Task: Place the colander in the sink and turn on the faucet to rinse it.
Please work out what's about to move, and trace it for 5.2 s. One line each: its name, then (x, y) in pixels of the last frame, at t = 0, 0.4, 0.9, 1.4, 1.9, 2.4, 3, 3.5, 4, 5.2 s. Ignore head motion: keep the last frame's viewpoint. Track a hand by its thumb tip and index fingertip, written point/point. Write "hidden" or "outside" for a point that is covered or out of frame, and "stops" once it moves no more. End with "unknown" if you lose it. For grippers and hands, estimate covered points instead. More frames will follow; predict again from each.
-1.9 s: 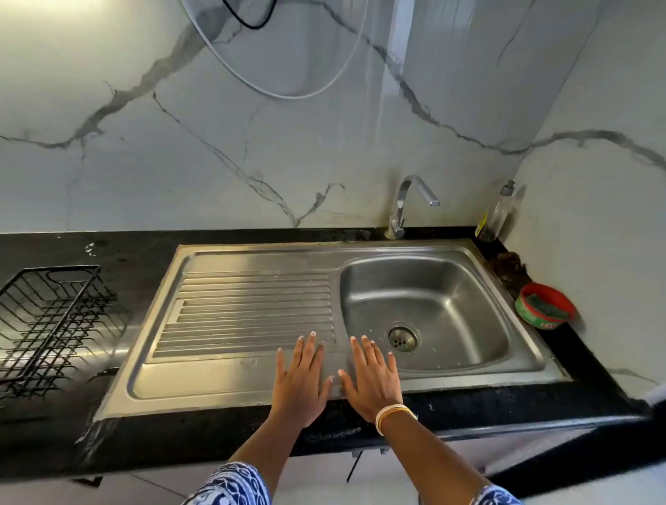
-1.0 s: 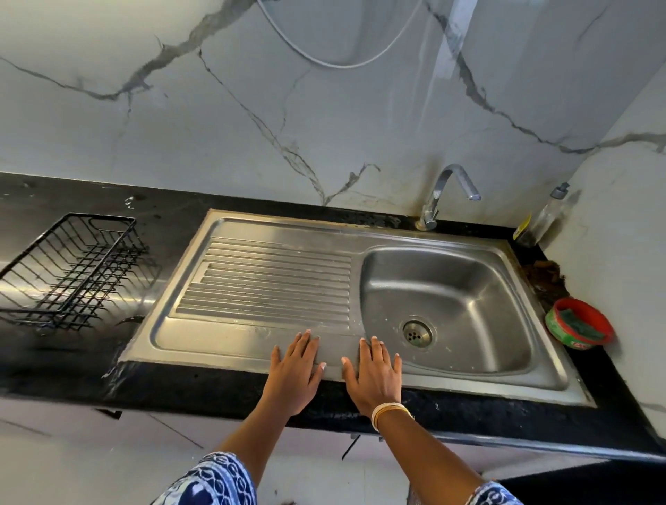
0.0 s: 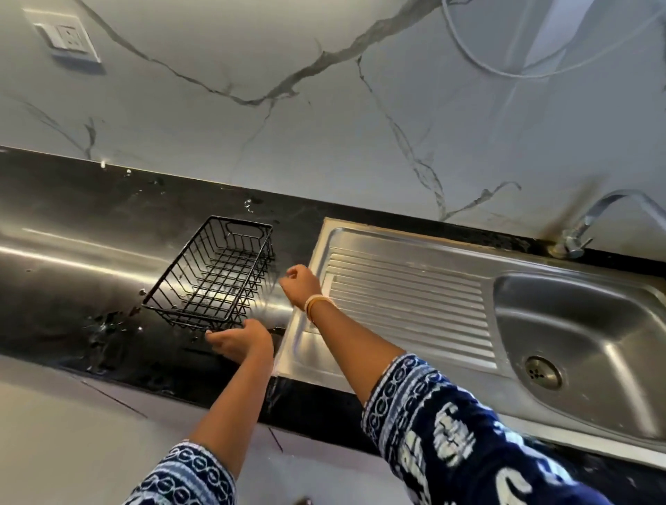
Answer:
black wire basket colander: (213, 274) (213, 271) (287, 253) (498, 293) (641, 345) (603, 340) (567, 340) stops
left hand: (248, 324)/(211, 332) (243, 307)/(214, 320) (290, 296)/(279, 308) (479, 313)/(474, 319) (593, 329)/(587, 334) (562, 337)/(550, 332) (526, 361)/(523, 346) (511, 344)/(518, 348) (541, 283)/(534, 267) (531, 302)/(518, 255)
right hand: (283, 283)/(286, 275) (270, 293)/(259, 273) (344, 276)/(348, 256) (557, 311)/(583, 295) outside outside/(663, 376) (663, 377)/(617, 377) (651, 360)/(613, 380) (598, 321)/(606, 319) (552, 284)/(567, 244)

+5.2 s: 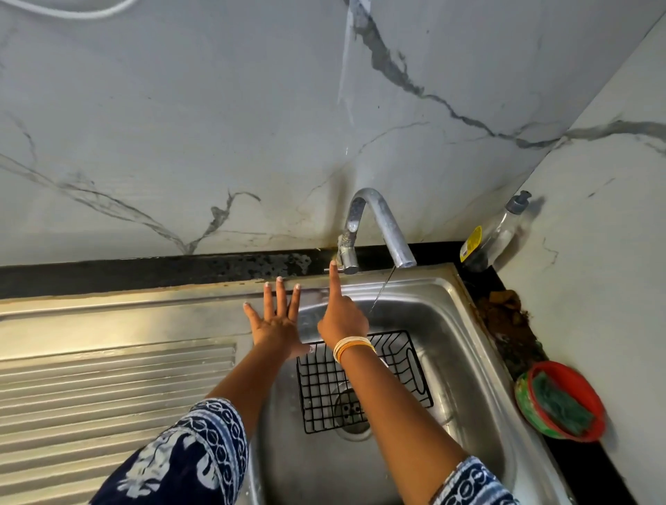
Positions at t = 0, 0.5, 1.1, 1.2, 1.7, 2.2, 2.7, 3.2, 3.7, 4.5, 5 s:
black wire basket colander: (359, 381) (358, 382) (363, 380) (366, 379) (369, 351) (377, 347) (391, 351) (388, 351) (359, 337) (377, 356) (382, 353)
left hand: (317, 343)/(293, 284) (302, 394)/(304, 373) (303, 390)/(315, 402) (297, 377)/(311, 382) (307, 335)/(309, 356) (321, 322)/(319, 339) (358, 309)/(355, 320) (330, 313)/(331, 325) (293, 327)/(294, 341) (381, 304)/(349, 310) (381, 296)/(356, 312)
right hand: (329, 319)/(334, 264) (401, 393)/(410, 376) (433, 387)/(417, 390) (437, 376)/(422, 378) (431, 334)/(427, 323) (445, 339)/(443, 332) (456, 362)/(457, 371) (455, 353)/(455, 357) (434, 315)/(433, 296) (390, 323)/(382, 305) (385, 324)/(396, 336)

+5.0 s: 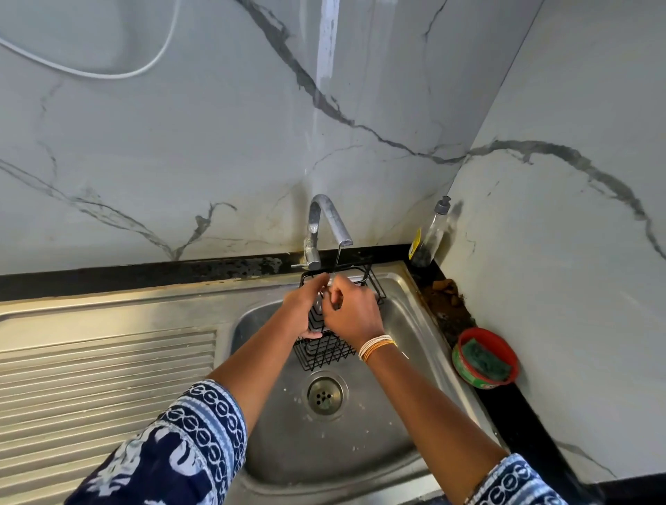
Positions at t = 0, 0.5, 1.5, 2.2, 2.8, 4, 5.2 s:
black wire basket colander: (335, 319) (339, 310) (328, 303) (350, 301) (349, 298) (320, 300) (370, 297)
left hand: (333, 274)/(317, 294) (325, 276)/(306, 286) (309, 294)/(305, 298) (338, 273)/(310, 282) (323, 279)/(317, 293) (278, 314)/(282, 321) (344, 257)/(314, 254)
right hand: (334, 291)/(341, 297) (372, 278)/(366, 290) (362, 288)/(363, 294) (328, 295)/(345, 293) (335, 293)/(339, 287) (355, 259)/(371, 246) (415, 292)/(416, 298)

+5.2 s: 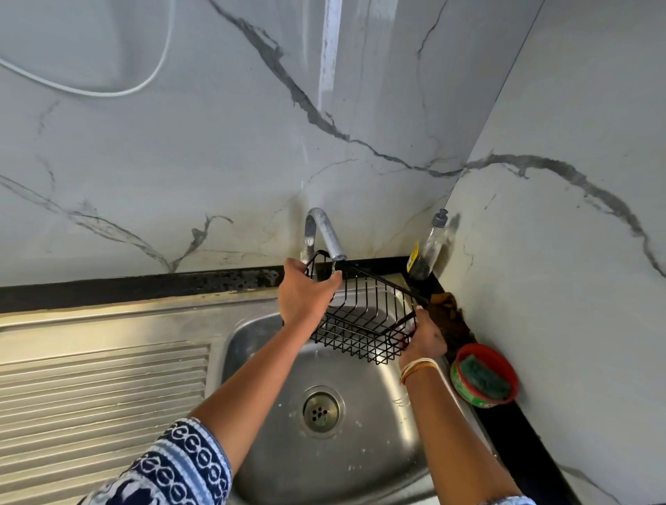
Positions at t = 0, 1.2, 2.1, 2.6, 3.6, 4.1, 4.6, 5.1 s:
black wire basket colander: (364, 312) (337, 316) (323, 312) (342, 303) (362, 296) (333, 293) (316, 303) (338, 308)
left hand: (337, 271)/(307, 269) (332, 284)/(308, 296) (297, 297)/(287, 311) (306, 279)/(291, 310) (338, 284)/(320, 287) (300, 285)/(287, 292) (284, 316)/(279, 323) (343, 265)/(320, 287)
right hand: (411, 307)/(412, 313) (318, 308)/(320, 280) (348, 287)/(348, 281) (320, 303)/(313, 283) (409, 290)/(422, 288) (380, 276)/(394, 274) (343, 279)/(366, 263) (313, 311)/(321, 279)

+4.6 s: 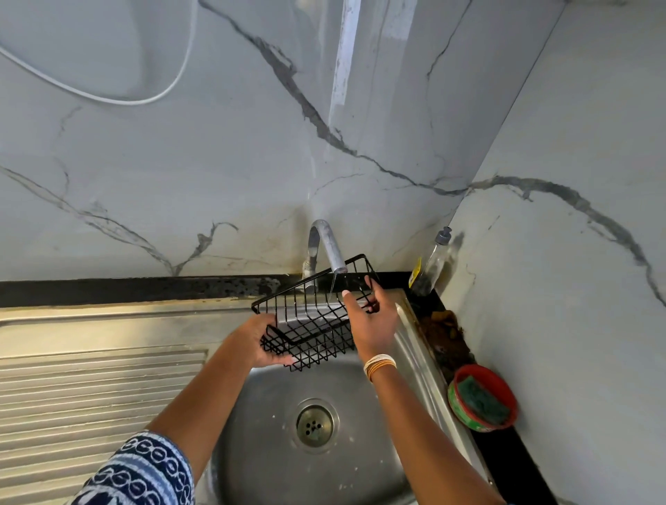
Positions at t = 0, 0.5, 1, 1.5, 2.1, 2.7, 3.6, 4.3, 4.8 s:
black wire basket colander: (315, 314) (337, 321) (329, 326) (340, 339) (347, 342) (301, 311) (327, 319) (347, 305) (280, 317)
left hand: (283, 325)/(278, 333) (344, 279)/(320, 299) (324, 300)/(312, 315) (356, 333)/(323, 344) (287, 332)/(272, 341) (235, 311)/(251, 292) (289, 285)/(281, 284) (295, 331)/(292, 317) (237, 269)/(228, 293)
right hand: (344, 292)/(367, 277) (311, 322)/(322, 290) (348, 298)/(360, 288) (361, 295)/(379, 309) (412, 326)/(396, 315) (363, 317)/(354, 317) (375, 347)/(358, 342) (408, 286)/(397, 277) (341, 333)/(328, 344)

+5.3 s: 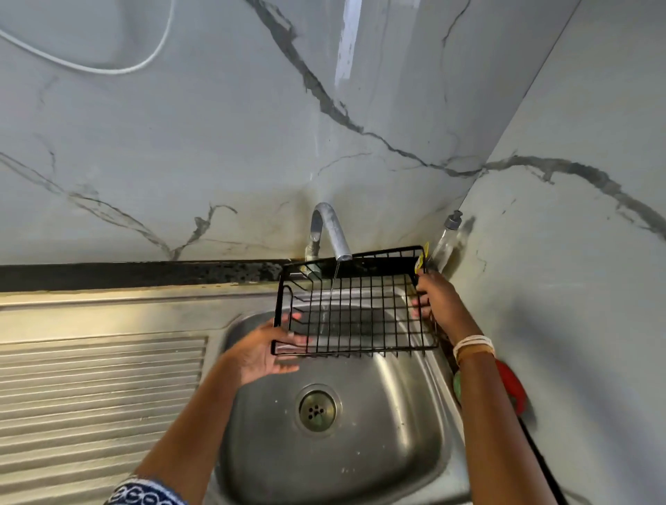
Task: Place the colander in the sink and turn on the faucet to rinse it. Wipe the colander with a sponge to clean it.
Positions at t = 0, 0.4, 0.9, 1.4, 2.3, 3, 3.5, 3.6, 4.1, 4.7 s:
black wire basket colander: (354, 305) (300, 285) (343, 331) (301, 287) (310, 265) (307, 332) (304, 339) (305, 337) (316, 347) (360, 363)
left hand: (299, 342)/(302, 325) (254, 238)/(251, 243) (277, 338)/(287, 341) (246, 277)/(243, 263) (249, 285)/(247, 259) (239, 317)/(246, 312) (237, 335)/(245, 322) (238, 335)/(245, 321) (258, 353)/(260, 352) (301, 377)/(300, 374)
right hand: (416, 282)/(408, 279) (349, 318)/(337, 310) (402, 306)/(407, 317) (353, 315)/(345, 302) (356, 284)/(352, 275) (353, 262)/(354, 271) (296, 258)/(297, 266) (306, 253)/(304, 262) (356, 294)/(348, 290) (486, 389)/(489, 377)

